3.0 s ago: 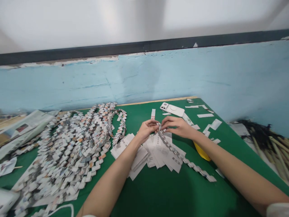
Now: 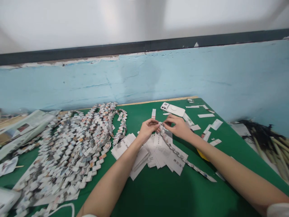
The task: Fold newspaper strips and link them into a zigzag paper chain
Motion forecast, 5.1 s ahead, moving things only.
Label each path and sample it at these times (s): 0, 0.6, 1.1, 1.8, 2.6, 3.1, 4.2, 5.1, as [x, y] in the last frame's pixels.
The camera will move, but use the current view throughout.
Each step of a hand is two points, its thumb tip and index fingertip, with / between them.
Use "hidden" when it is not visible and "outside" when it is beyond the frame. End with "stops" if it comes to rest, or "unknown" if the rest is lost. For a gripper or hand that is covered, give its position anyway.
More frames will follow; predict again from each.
short zigzag paper chain: [182, 158] [182, 159] [181, 158] [182, 162] [180, 159] [180, 159] [172, 155] [172, 156]

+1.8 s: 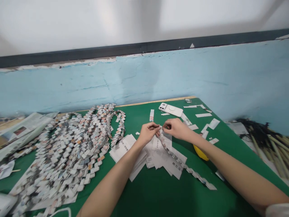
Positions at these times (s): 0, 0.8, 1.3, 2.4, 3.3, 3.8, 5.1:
short zigzag paper chain: [180, 162] [179, 159] [178, 159] [170, 156] [170, 156] [170, 157] [172, 159]
left hand: [163, 129]/[160, 129] [159, 125]/[158, 123] [159, 125]/[158, 124] [159, 124]/[158, 121] [159, 124]/[157, 122] stops
right hand: [165, 128]/[166, 131] [161, 124]/[163, 124] [161, 125]/[165, 130] [161, 125]/[163, 130] [161, 124]/[162, 124] [162, 124]/[162, 125] [162, 124]/[161, 126]

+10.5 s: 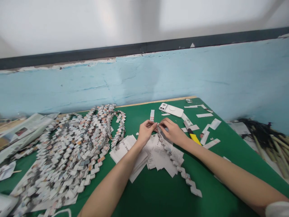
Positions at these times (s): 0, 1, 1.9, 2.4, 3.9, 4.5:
short zigzag paper chain: [173, 160] [173, 160] [167, 160] [165, 161] [164, 153] [169, 156]
printed newspaper strip: [157, 144] [157, 144] [157, 144] [157, 144] [162, 125] [158, 121]
left hand: [158, 123]/[155, 125] [159, 123]/[155, 123] [159, 125]/[154, 126] [160, 125]/[154, 127] [150, 120]/[146, 116] [153, 120]/[153, 119]
right hand: [161, 126]/[160, 128] [161, 125]/[160, 129] [161, 126]/[159, 122] [161, 126]/[160, 125] [170, 116]/[167, 118] [163, 121]/[165, 124]

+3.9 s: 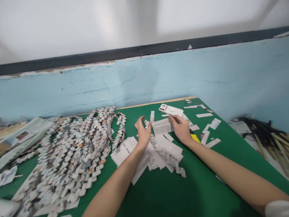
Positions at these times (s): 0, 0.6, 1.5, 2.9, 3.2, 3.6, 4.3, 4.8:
short zigzag paper chain: [165, 154] [171, 158] stops
printed newspaper strip: [163, 126] [158, 123] [158, 123] [161, 126] stops
left hand: [150, 121]/[146, 118] [154, 121]/[153, 120] [156, 124]/[155, 119] [159, 124]/[160, 123] [158, 124]/[160, 125] [159, 125]/[160, 126] [160, 125]/[162, 132] [158, 125]/[160, 129]
right hand: [170, 117]/[168, 118] [164, 121]/[165, 125] [167, 117]/[165, 120] [165, 119]/[167, 125] [165, 119]/[167, 126] [165, 120]/[167, 127] [166, 119]/[165, 121] [164, 121]/[166, 126]

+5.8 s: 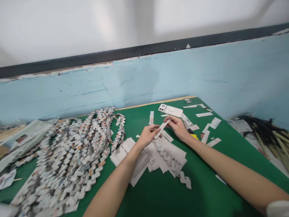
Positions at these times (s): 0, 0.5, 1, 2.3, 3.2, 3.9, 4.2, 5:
printed newspaper strip: [163, 127] [161, 128] [161, 127] [162, 127] [158, 120] [161, 124] stops
left hand: [162, 128]/[162, 128] [161, 128]/[162, 128] [162, 129]/[162, 127] [161, 128]/[161, 135] [153, 121]/[153, 119] [161, 125]/[162, 130] stops
right hand: [166, 121]/[165, 122] [162, 121]/[162, 125] [163, 120]/[164, 127] [163, 119]/[165, 125] [166, 118]/[164, 116] [167, 120]/[164, 120] [162, 120]/[158, 120] [163, 118]/[160, 121]

